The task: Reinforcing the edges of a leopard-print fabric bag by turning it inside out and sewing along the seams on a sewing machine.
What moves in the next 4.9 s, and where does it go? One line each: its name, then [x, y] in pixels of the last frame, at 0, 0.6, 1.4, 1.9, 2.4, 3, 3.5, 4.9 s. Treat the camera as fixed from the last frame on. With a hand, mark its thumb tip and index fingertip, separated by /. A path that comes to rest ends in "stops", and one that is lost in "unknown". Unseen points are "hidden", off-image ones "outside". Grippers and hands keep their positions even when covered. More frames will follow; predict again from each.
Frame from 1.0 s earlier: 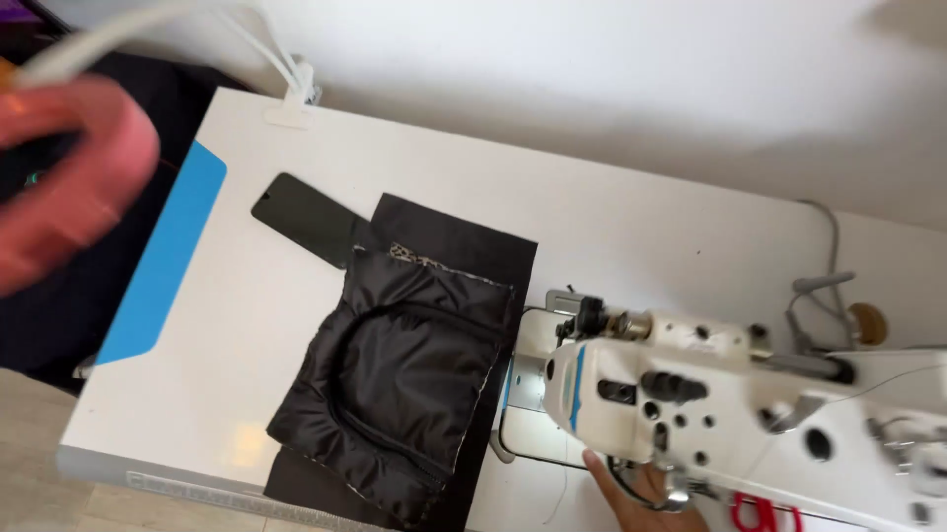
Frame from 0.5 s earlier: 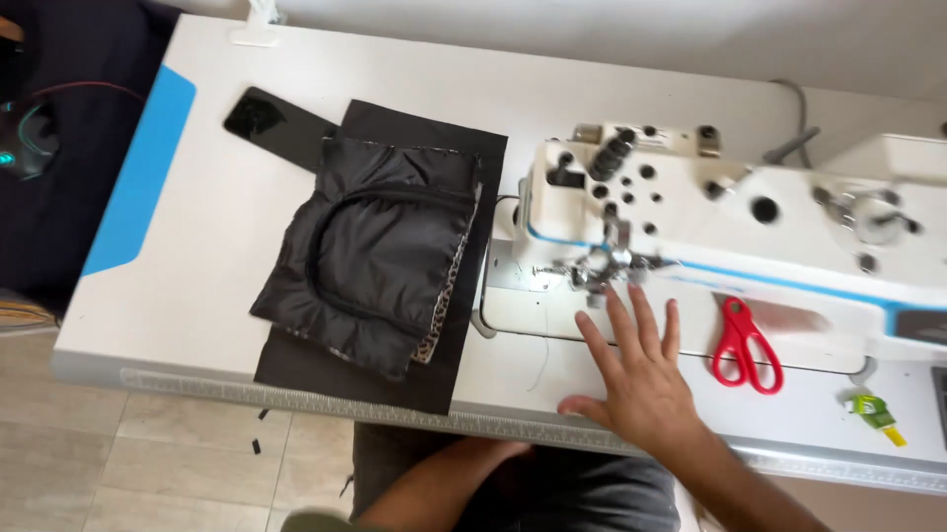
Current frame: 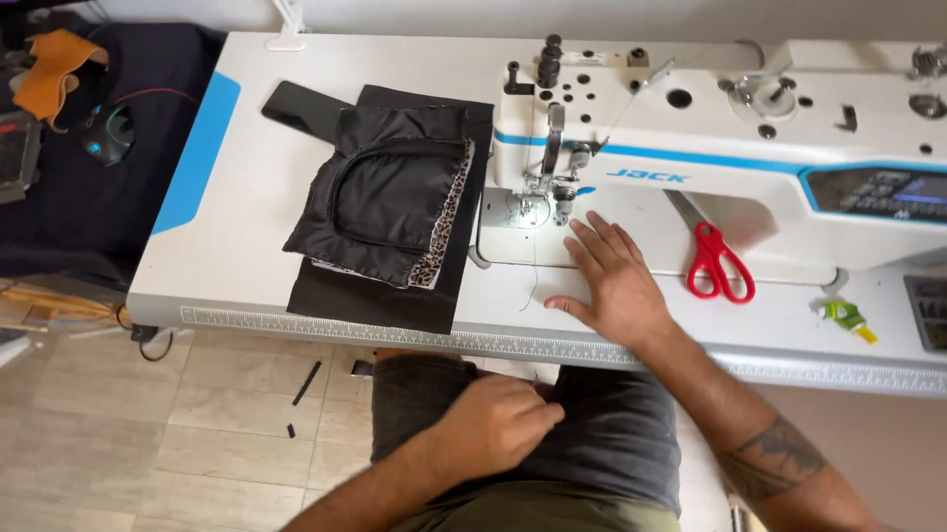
inside-out bag with black lining and leopard-print edge: [385, 197] [385, 197] [385, 197] [413, 228] [413, 240] [415, 237] [402, 246] [395, 248]
left hand: [556, 422]/[558, 413] [493, 369]/[459, 319] [330, 251]/[317, 204] [356, 281]/[333, 220] [338, 299]/[315, 224] [494, 271]/[479, 186] [449, 298]/[471, 218] [459, 264]/[479, 193]
right hand: [545, 308]/[568, 243] [544, 297]/[563, 244] [451, 358]/[454, 306] [455, 339]/[479, 301] [459, 326]/[479, 301] [469, 320]/[493, 314] [463, 339]/[486, 302] [454, 337]/[473, 283]

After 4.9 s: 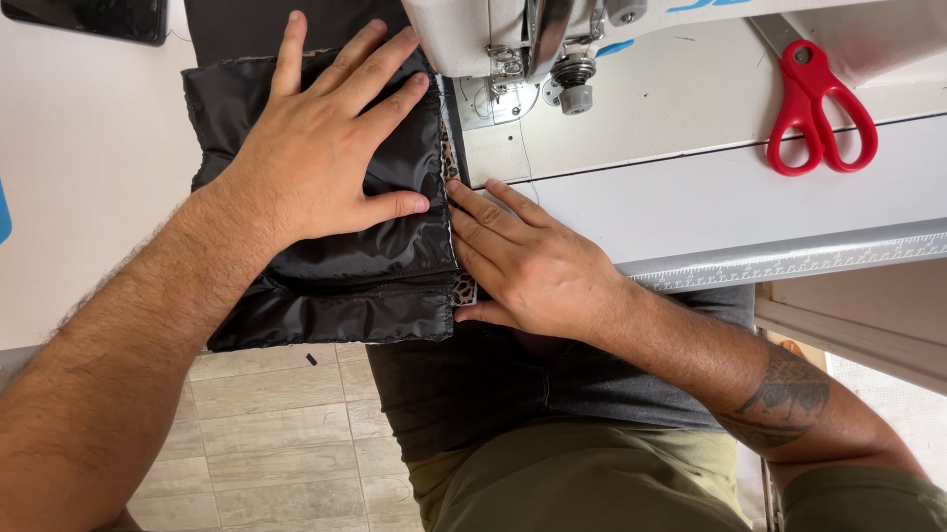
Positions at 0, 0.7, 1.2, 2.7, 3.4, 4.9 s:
inside-out bag with black lining and leopard-print edge: [326, 199] [335, 199] [343, 198] [340, 194] [337, 189] [340, 183]
left hand: [426, 208]/[423, 76] [434, 209]/[425, 76] [435, 202]/[422, 72] [406, 81]/[389, 17] [385, 38]/[350, 48] unknown
right hand: [447, 316]/[453, 233] [462, 318]/[484, 268] [467, 296]/[462, 299] [473, 298]/[464, 287] [473, 293]/[466, 288] [459, 300]/[452, 283]

